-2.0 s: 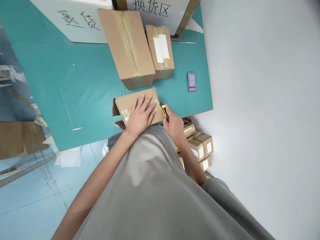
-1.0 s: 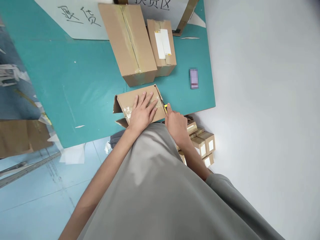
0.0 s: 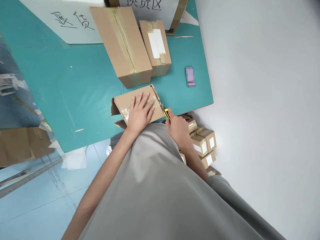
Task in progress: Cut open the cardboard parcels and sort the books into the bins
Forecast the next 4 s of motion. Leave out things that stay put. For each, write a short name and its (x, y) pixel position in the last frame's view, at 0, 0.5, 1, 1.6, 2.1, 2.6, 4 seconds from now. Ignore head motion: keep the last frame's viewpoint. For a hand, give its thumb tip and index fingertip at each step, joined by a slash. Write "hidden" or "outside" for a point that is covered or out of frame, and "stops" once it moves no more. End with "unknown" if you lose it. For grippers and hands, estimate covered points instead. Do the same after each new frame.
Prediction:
small oblong cardboard box: (137, 107) (138, 107) (120, 106) (112, 120) (125, 105) (119, 104) (123, 119)
yellow and black utility knife: (166, 113) (167, 108) (174, 100) (172, 104) stops
left hand: (154, 109)/(156, 99) (154, 109)/(156, 99) (133, 112)/(112, 98) (89, 131)/(77, 124) (109, 107)/(110, 106) (120, 122)/(121, 122) (125, 110)/(129, 111)
right hand: (168, 119)/(169, 108) (169, 113)/(170, 105) (174, 104)/(180, 98) (142, 104)/(139, 106) (152, 99)/(152, 96) (146, 97)/(153, 79) (144, 111)/(143, 107)

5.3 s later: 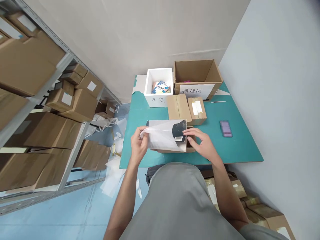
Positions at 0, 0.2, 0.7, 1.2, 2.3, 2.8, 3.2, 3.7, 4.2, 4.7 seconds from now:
dark paperback book: (167, 135) (165, 135) (166, 143) (164, 141) (207, 124) (175, 97) (156, 81) (130, 83) (167, 75) (151, 81)
white foam wrapping sheet: (161, 135) (159, 136) (157, 144) (154, 134) hidden (89, 160) (89, 160) hidden hidden hidden
left hand: (146, 132)/(148, 130) (143, 132)/(145, 130) (145, 133)/(147, 133) (146, 136)/(147, 137) unknown
right hand: (189, 138)/(183, 136) (186, 144)/(177, 136) (176, 151)/(170, 148) (181, 139)/(179, 140) (238, 124)/(229, 126) (207, 99)/(194, 95) (186, 93)/(187, 85) (156, 117)/(153, 95) (174, 104)/(167, 93) (173, 105)/(186, 86)

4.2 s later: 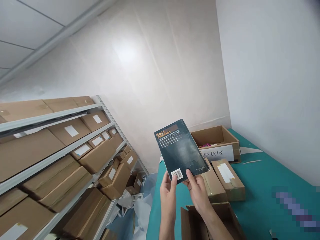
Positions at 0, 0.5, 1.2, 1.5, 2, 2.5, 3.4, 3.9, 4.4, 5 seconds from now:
dark paperback book: (181, 151) (172, 156) (179, 149) (170, 149) (190, 148) (180, 155) (184, 160) (195, 165) (184, 165) (160, 181)
left hand: (174, 175)/(171, 166) (174, 175)/(176, 171) (174, 178)/(175, 169) (169, 180)/(166, 171) (193, 190)/(189, 174) (167, 175)/(169, 171) (165, 179)/(166, 171) (200, 191)/(197, 177) (183, 184)/(181, 174) (172, 185)/(175, 182)
right hand: (188, 170)/(183, 162) (188, 171)/(193, 156) (191, 172)/(188, 165) (186, 172)/(196, 156) (186, 178)/(183, 166) (189, 171)/(186, 164) (199, 168)/(193, 162) unknown

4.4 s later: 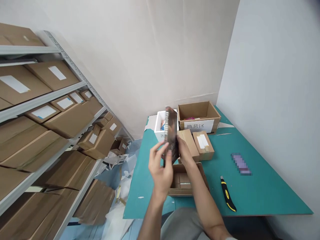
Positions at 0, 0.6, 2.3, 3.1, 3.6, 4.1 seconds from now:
small oblong cardboard box: (185, 180) (185, 180) (185, 180) (185, 180) (181, 176) (155, 166)
dark paperback book: (170, 135) (143, 148) (162, 116) (188, 115) hidden hidden
left hand: (168, 152)/(167, 144) (156, 152)/(159, 149) (154, 119)/(150, 117) (172, 133)/(169, 130) (168, 185)/(167, 187) (140, 185)/(143, 184)

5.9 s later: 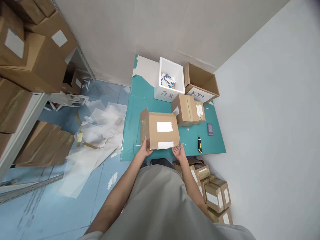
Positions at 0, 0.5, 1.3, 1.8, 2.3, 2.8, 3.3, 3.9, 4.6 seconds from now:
small oblong cardboard box: (161, 131) (160, 130) (162, 125) (164, 151) (154, 217) outside outside outside outside
left hand: (148, 135)/(153, 139) (143, 141)/(137, 143) (136, 142)/(133, 140) (144, 180)/(141, 180) outside outside outside outside outside
right hand: (180, 141)/(178, 146) (178, 133)/(180, 135) (181, 125)/(180, 122) (176, 143)/(172, 139) (157, 189)/(152, 183) outside outside outside outside

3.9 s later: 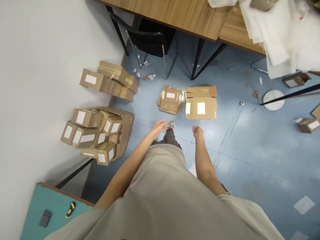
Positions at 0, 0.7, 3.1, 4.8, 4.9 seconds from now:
large taped cardboard box: outside outside hidden (109, 235) (108, 238)
left hand: (168, 123)/(167, 121) (101, 180)/(103, 178) unknown
right hand: (195, 124)/(197, 125) (119, 161)/(121, 156) outside unknown

